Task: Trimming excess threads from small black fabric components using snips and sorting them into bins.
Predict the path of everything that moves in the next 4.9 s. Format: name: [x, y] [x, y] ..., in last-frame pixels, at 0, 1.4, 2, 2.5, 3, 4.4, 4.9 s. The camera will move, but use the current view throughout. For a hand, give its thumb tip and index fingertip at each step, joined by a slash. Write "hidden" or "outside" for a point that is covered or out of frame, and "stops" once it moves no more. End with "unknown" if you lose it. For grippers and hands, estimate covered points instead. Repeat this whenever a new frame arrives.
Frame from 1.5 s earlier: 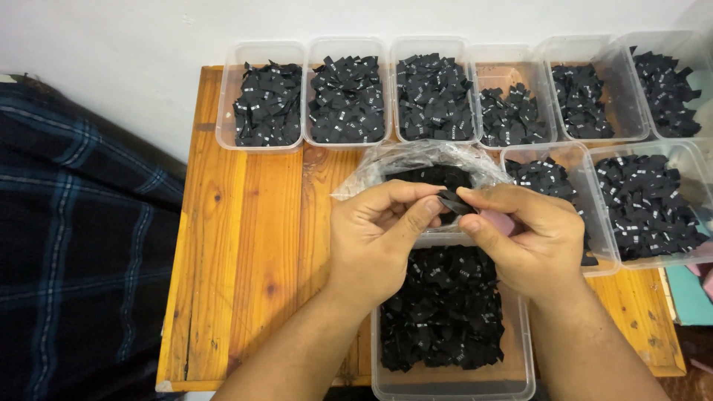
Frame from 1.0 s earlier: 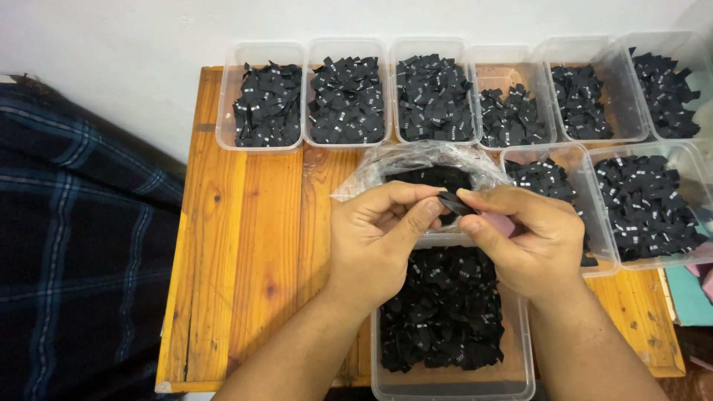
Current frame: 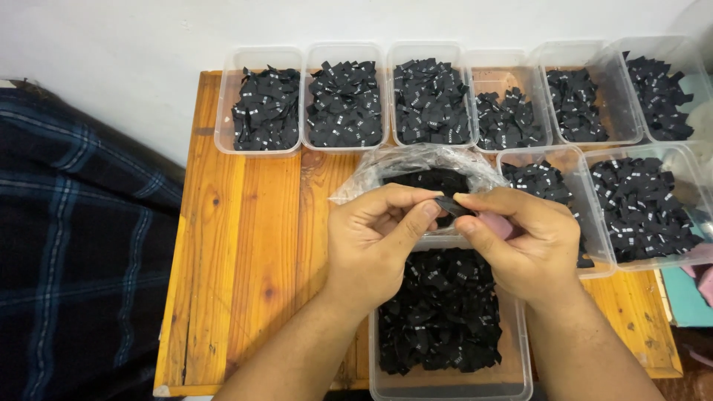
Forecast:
left hand: [432, 208]/[437, 197] [441, 214]/[441, 207] [442, 215]/[443, 211] [441, 214]/[444, 212] [441, 213]/[442, 211] [437, 203]/[440, 196] [432, 199]/[438, 188]
right hand: [461, 222]/[465, 199] [460, 225]/[467, 201] [462, 224]/[466, 203] [463, 225]/[467, 204] [465, 223]/[469, 203] [468, 204]/[476, 191] [470, 205]/[486, 172]

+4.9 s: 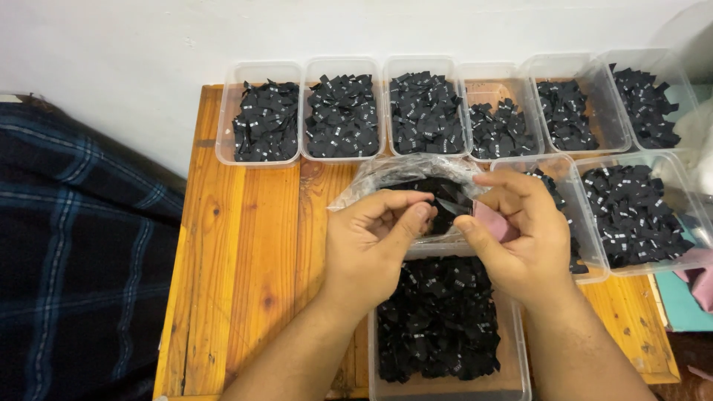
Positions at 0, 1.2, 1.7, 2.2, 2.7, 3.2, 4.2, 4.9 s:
pink-handled thread snips: [478, 215] [477, 212] [464, 206] [471, 205] [466, 204] [467, 205] [460, 218] [472, 218]
small black fabric piece: [431, 202] [404, 195] [410, 197] [410, 198] [413, 199] [412, 200] [407, 199] [416, 201]
left hand: [426, 207]/[432, 196] [410, 199]/[402, 184] [411, 199]/[409, 188] [412, 200]/[410, 189] [413, 202]/[411, 190] [414, 202]/[411, 194] [411, 204]/[417, 195] [416, 209]/[422, 199]
right hand: [464, 212]/[479, 180] [451, 221]/[467, 191] [472, 212]/[441, 187] [464, 217]/[462, 191] [461, 209]/[466, 187] [464, 209]/[467, 190] [455, 229]/[451, 200] [463, 224]/[460, 205]

